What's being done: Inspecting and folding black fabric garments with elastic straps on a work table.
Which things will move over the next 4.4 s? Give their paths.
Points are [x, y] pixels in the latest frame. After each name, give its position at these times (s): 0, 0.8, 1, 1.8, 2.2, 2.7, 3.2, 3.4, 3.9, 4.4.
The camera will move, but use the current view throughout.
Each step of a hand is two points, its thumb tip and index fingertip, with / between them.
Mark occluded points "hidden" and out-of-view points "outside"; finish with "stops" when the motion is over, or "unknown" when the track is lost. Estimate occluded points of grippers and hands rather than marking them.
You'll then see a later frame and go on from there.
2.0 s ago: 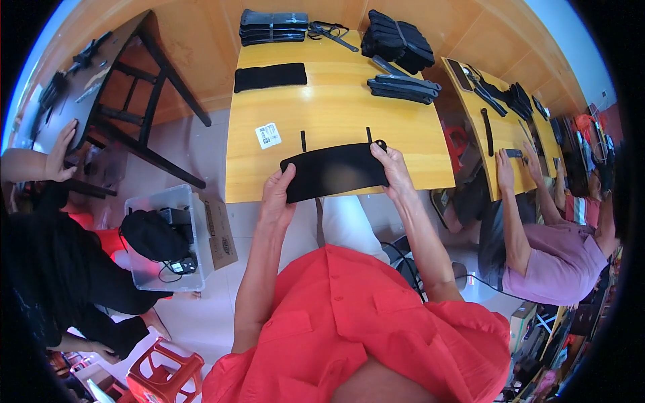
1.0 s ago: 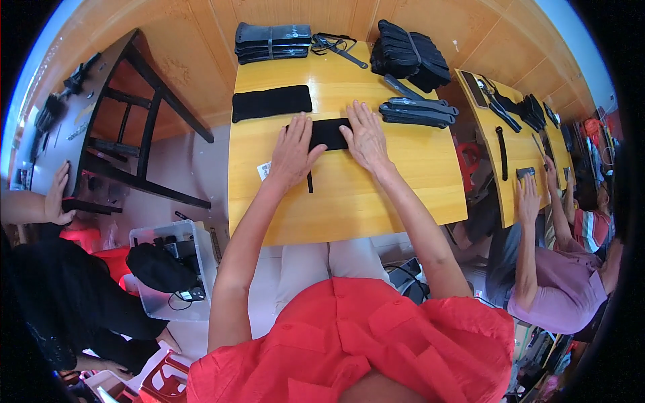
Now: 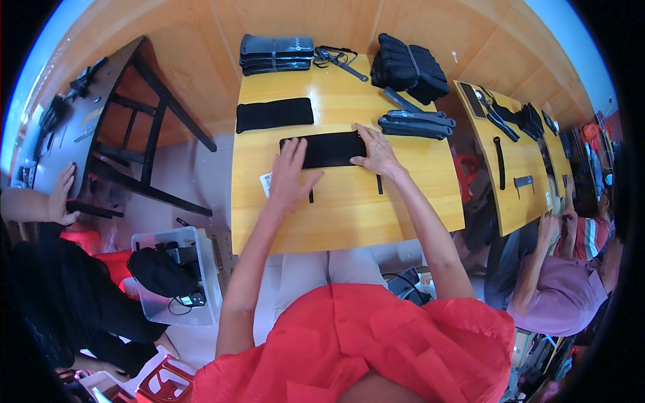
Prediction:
black fabric panel with logo: [324, 149] [291, 141] [293, 145] [276, 107] [277, 112] [279, 114] [275, 113] [277, 114] [282, 112] [281, 108]
left hand: [321, 174]/[304, 141] [267, 137]/[262, 130] [255, 150]/[252, 135] [241, 107]/[239, 107] [242, 113]/[237, 113] [243, 117]/[238, 115] [244, 116]/[238, 116] [244, 115]/[237, 115] [262, 131]/[257, 94] [259, 135]/[256, 95]
right hand: [355, 160]/[359, 126] [344, 131]/[343, 113] [339, 137]/[340, 126] [309, 97]/[313, 96] [309, 103]/[314, 101] [310, 105]/[317, 97] [308, 102]/[313, 94] [308, 106]/[312, 100] [302, 129]/[306, 99] [305, 122]/[311, 99]

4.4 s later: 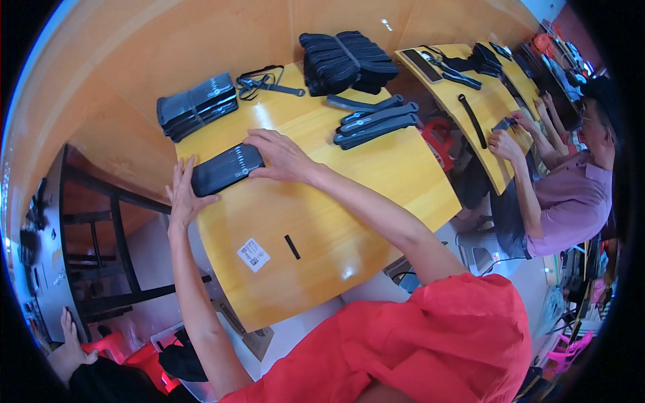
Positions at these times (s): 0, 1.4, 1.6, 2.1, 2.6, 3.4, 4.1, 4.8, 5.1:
stack of black straps: [376, 125] [374, 134] [371, 137] [368, 137] [372, 136] [367, 138] [336, 120] [381, 141] [381, 141]
black strap with logo: hidden hidden hidden hidden hidden hidden hidden [368, 152] [333, 251]
left hand: [217, 201]/[196, 159] [389, 133]/[382, 147] [391, 142]/[384, 146] [383, 148]/[381, 141] [383, 147]/[383, 143] [382, 150]/[382, 146] [376, 138]/[374, 139] [387, 168]/[370, 167] [346, 283]/[346, 269]
right hand: [257, 172]/[253, 144] [383, 134]/[381, 132] [382, 138]/[381, 136] [392, 157]/[387, 144] [409, 163]/[399, 140] [405, 118]/[398, 123] [374, 128]/[377, 121] [443, 118]/[422, 119] [399, 228]/[380, 224]

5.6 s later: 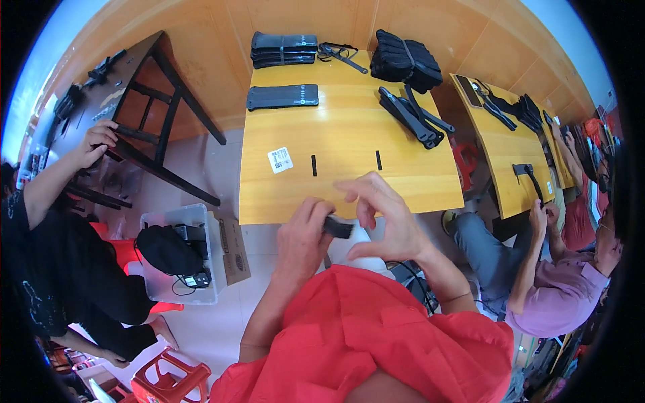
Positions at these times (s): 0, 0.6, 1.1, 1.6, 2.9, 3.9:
black strap with logo: [338, 228] [291, 202] [299, 195] [300, 191] [316, 187] [345, 224]
left hand: [326, 224]/[327, 208] [297, 227]/[315, 223] [314, 213]/[322, 204] [327, 215]/[324, 205] [345, 232]/[341, 214] [317, 253]/[332, 245]
right hand: [349, 234]/[341, 199] [318, 244]/[310, 237] [348, 225]/[343, 217] [347, 225]/[344, 219] [355, 216]/[356, 193] [433, 150]/[427, 151]

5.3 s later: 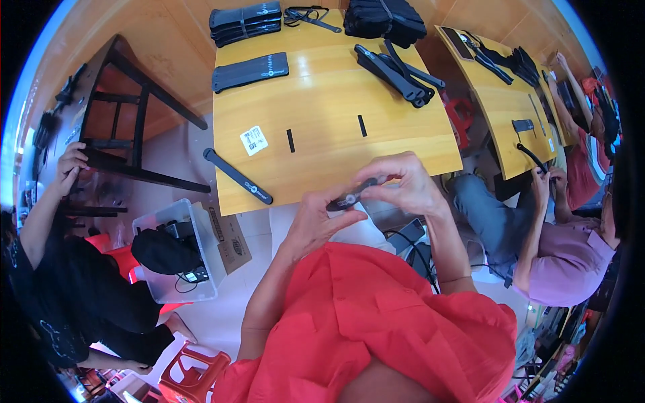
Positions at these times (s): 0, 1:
black strap with logo: [355, 194] [327, 130]
left hand: [345, 206]/[337, 186] [286, 134]/[286, 139]
right hand: [371, 188]/[365, 176] [366, 123]/[368, 124]

